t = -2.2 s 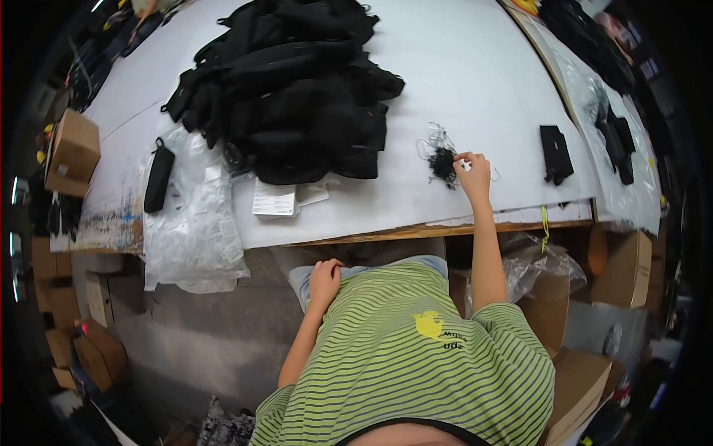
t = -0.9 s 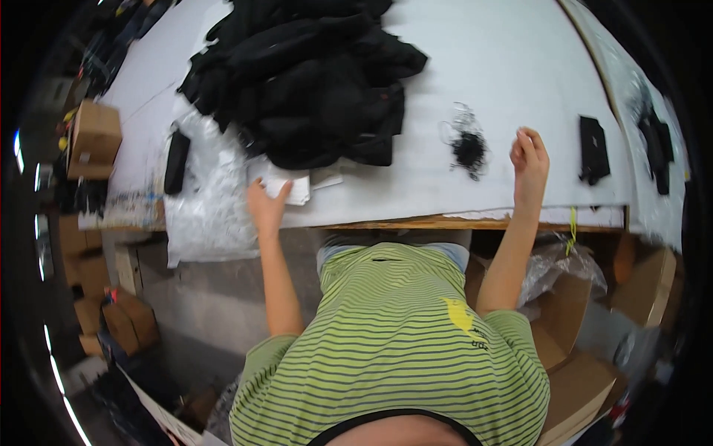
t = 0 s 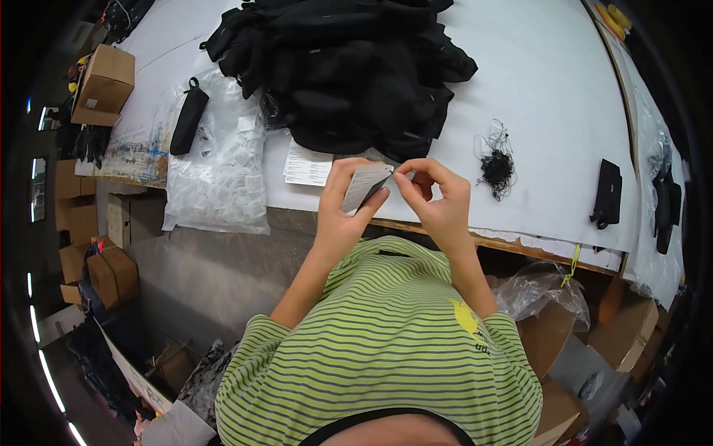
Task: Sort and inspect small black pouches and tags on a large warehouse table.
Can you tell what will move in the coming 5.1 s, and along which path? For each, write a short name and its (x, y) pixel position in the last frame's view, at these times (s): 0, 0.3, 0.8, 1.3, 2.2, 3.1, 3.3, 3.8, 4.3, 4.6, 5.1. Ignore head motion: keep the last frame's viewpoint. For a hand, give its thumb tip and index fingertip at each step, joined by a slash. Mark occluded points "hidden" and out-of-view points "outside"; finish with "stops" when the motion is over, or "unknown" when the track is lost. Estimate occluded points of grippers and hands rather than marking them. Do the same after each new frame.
black zippered pouch: hidden hidden hidden hidden (480, 71) (407, 213) (404, 199) (411, 195) (415, 207) (430, 222) (407, 210)
black and white paper hang tag: (365, 184) (369, 191) (380, 195) (389, 229) (455, 216) (427, 234) (422, 237) (411, 230) (399, 222) (413, 230) hidden
thin black tag string: (396, 172) (398, 178) (401, 183) (390, 213) (462, 201) hidden hidden hidden (419, 202) (435, 211) hidden
left hand: (385, 192)/(378, 169) (381, 189)/(379, 175) (384, 201)/(385, 189) (382, 207)/(383, 208) (479, 50)/(499, 50) (410, 212)/(398, 212) (405, 209)/(401, 201) (404, 205)/(406, 196) (390, 191)/(390, 188) (403, 206)/(406, 204) (424, 228)/(422, 226)
right hand: (397, 179)/(403, 175) (402, 185)/(408, 180) (400, 189)/(405, 183) (399, 217)/(397, 217) (464, 209)/(460, 209) (419, 216)/(422, 215) (417, 210)/(419, 210) (416, 212)/(418, 206) (436, 209)/(444, 202) (456, 208)/(462, 205) (432, 216)/(434, 220)

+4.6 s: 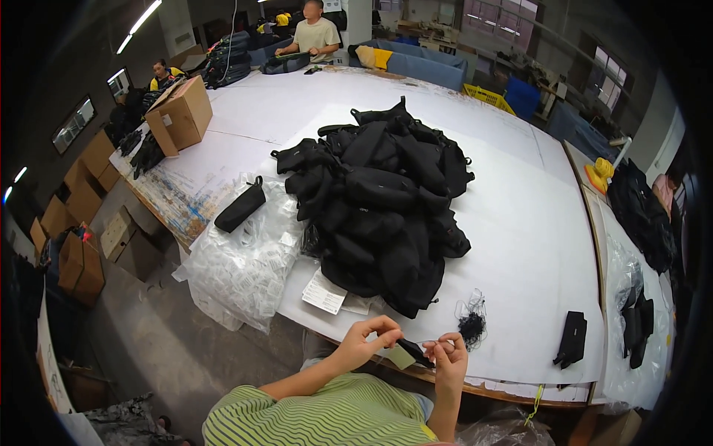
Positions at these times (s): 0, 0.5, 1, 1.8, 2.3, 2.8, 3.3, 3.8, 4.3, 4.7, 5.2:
black zippered pouch: (413, 351) (398, 340) (400, 342) (403, 347) (386, 381) (390, 375) (402, 373) (388, 368) (383, 373) (383, 375) (396, 396)
black pouch with white logo: (381, 187) (381, 187) (381, 187) (381, 187) (381, 187) (381, 187) (381, 187) (380, 185) (239, 232) (396, 188) (403, 196)
black and white paper hang tag: (399, 356) hidden hidden (392, 365) (408, 380) (417, 390) (430, 394) (412, 401) (392, 409) (393, 410) (411, 407)
thin black tag string: (419, 343) hidden hidden hidden (432, 356) (449, 362) (458, 366) (424, 398) (417, 393) (417, 398) (434, 391)
left hand: (397, 334)/(398, 335) (409, 353)/(407, 353) (407, 356)/(403, 353) (410, 351)/(410, 339) (397, 368)/(405, 367) (374, 378)/(379, 369) (382, 373)/(383, 364) (351, 178)/(343, 174) (249, 195)/(249, 197) (358, 180)/(353, 178) (392, 393)/(409, 379)
right hand: (435, 344)/(440, 343) (416, 348)/(416, 352) (413, 347)/(415, 354) (412, 352)/(414, 360) (463, 340)/(448, 354) (473, 341)/(466, 356) (476, 351)/(469, 366) (444, 383)/(435, 398) (440, 376)/(432, 389) (441, 381)/(433, 395) (458, 373)/(448, 387)

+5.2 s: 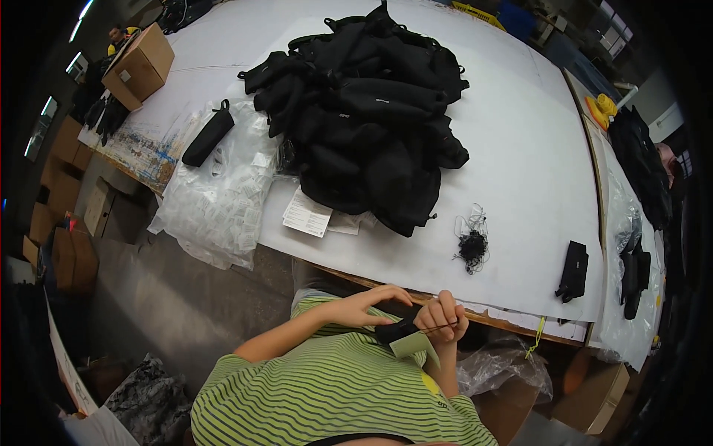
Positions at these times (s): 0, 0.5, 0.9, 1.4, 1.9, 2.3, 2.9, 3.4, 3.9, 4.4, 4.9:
black zippered pouch: (396, 331) (390, 315) (385, 307) (355, 294) (367, 317) (370, 332) (391, 304) (363, 320) (370, 305) stops
black and white paper hang tag: (413, 346) (401, 346) (418, 341) (411, 317) (487, 272) (444, 283) (395, 280) hidden hidden hidden hidden
thin black tag string: (438, 327) (428, 332) (449, 316) (448, 301) (447, 290) hidden hidden hidden hidden hidden hidden
left hand: (391, 326)/(408, 309) (377, 313)/(396, 306) (359, 310)/(365, 297) (345, 301)/(345, 283) (353, 314)/(350, 304) (352, 335)/(346, 326) (368, 315)/(374, 303) (259, 192)/(259, 183) (258, 164)/(257, 148) (257, 170)/(255, 173) (212, 143)/(209, 155)
right hand: (465, 306)/(452, 322) (459, 313)/(446, 326) (474, 305)/(459, 318) (385, 332)/(411, 292) (489, 271)/(483, 272) (450, 279)/(433, 286) (406, 292)/(417, 299) (382, 339)/(398, 332) (386, 320)/(402, 320) (387, 313)/(406, 318) (390, 310)/(405, 315)

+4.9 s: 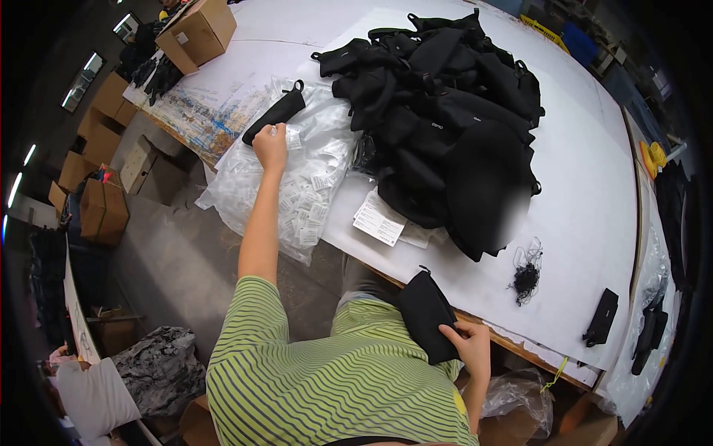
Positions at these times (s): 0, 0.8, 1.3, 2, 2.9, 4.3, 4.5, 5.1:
black zippered pouch: (429, 317) (437, 320) (468, 319) (526, 340) (542, 334) (522, 359) (516, 349) (503, 339)
handful of white silica gel packets: (286, 137) (268, 121) (493, 224) (513, 263) stops
left hand: (282, 122)/(276, 134) (254, 111)/(259, 127) (494, 200)/(480, 209) (532, 247)/(531, 244) (489, 296)/(501, 281) (478, 327)/(476, 315) (468, 298)/(469, 294) (451, 281)/(459, 277)
right hand: (443, 328)/(454, 335) (444, 331)/(454, 335) (439, 334)/(446, 335) (483, 350)/(491, 355) (486, 327)/(498, 324) (518, 310)/(521, 311) (484, 322)/(489, 322) (459, 335)/(464, 317)

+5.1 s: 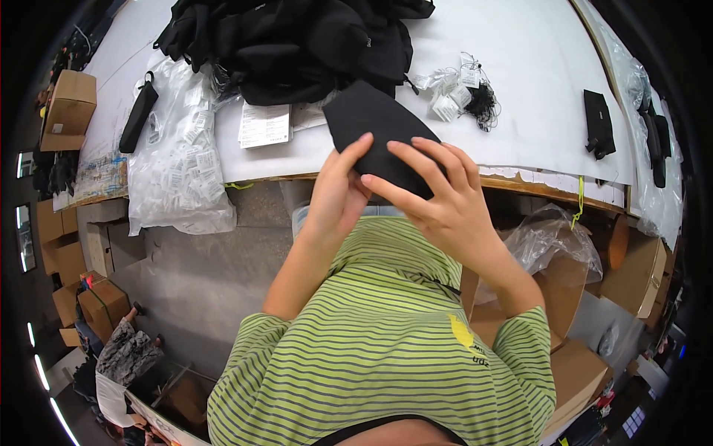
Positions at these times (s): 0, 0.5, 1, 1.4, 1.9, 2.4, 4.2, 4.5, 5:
black zippered pouch: (384, 139) (397, 164) (451, 153) (583, 91) (596, 118) stops
black and white paper hang tag: hidden hidden hidden hidden hidden (221, 138) (240, 138) (305, 134) (365, 158)
thin black tag string: hidden hidden hidden hidden hidden hidden (524, 48) (429, 110) (388, 140)
left hand: (357, 137)/(372, 129) (353, 166)/(343, 128) (322, 152)/(331, 144) (328, 212)/(327, 209) (440, 297)/(439, 280) outside/(373, 376) (242, 133)/(225, 135) (336, 149)/(306, 117) (374, 157)/(371, 148)
right hand: (413, 195)/(394, 167) (467, 167)/(460, 134) (499, 146)/(489, 135) (594, 105)/(598, 105) (571, 114)/(581, 104) (440, 72)/(440, 68) (551, 28)/(540, 24) (440, 105)/(436, 109) (391, 147)/(397, 148)

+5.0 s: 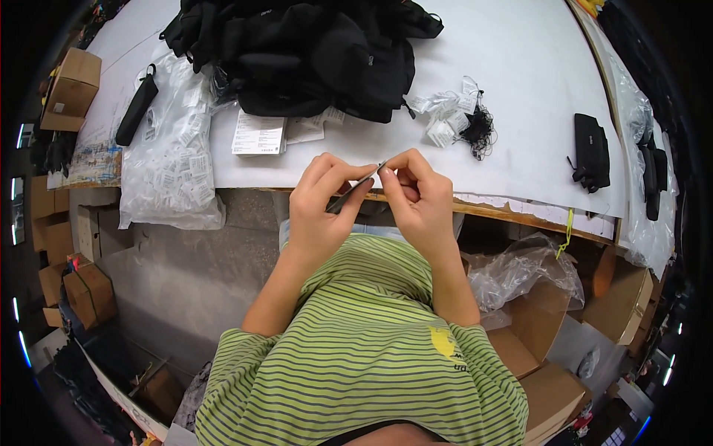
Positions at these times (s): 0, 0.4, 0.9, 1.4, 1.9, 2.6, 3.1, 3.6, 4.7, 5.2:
black zippered pouch: hidden hidden hidden (379, 19) (415, 88) (428, 128) (426, 132) (424, 134) (419, 193) (407, 204)
black and white paper hang tag: (353, 191) (360, 213) (380, 193) (401, 186) (437, 161) (411, 190) (427, 187) hidden (453, 265) (432, 256)
thin black tag string: (381, 165) (376, 185) (379, 179) (411, 175) (435, 136) (393, 167) (425, 183) (417, 186) hidden hidden
left hand: (365, 181)/(363, 172) (365, 186)/(368, 187) (372, 173)/(370, 174) (375, 32)/(383, 23) (417, 145)/(427, 133) (383, 156)/(380, 153) (412, 187)/(408, 185) (414, 193)/(407, 189) (390, 197)/(404, 187) (378, 211)/(401, 200)
right hand: (384, 172)/(389, 174) (382, 188)/(388, 183) (385, 190)/(385, 194) (412, 185)/(411, 188) (435, 143)/(434, 142) (428, 185)/(431, 177) (442, 178)/(440, 185) (421, 184)/(427, 195) (431, 202)/(439, 196) (427, 204)/(436, 198)

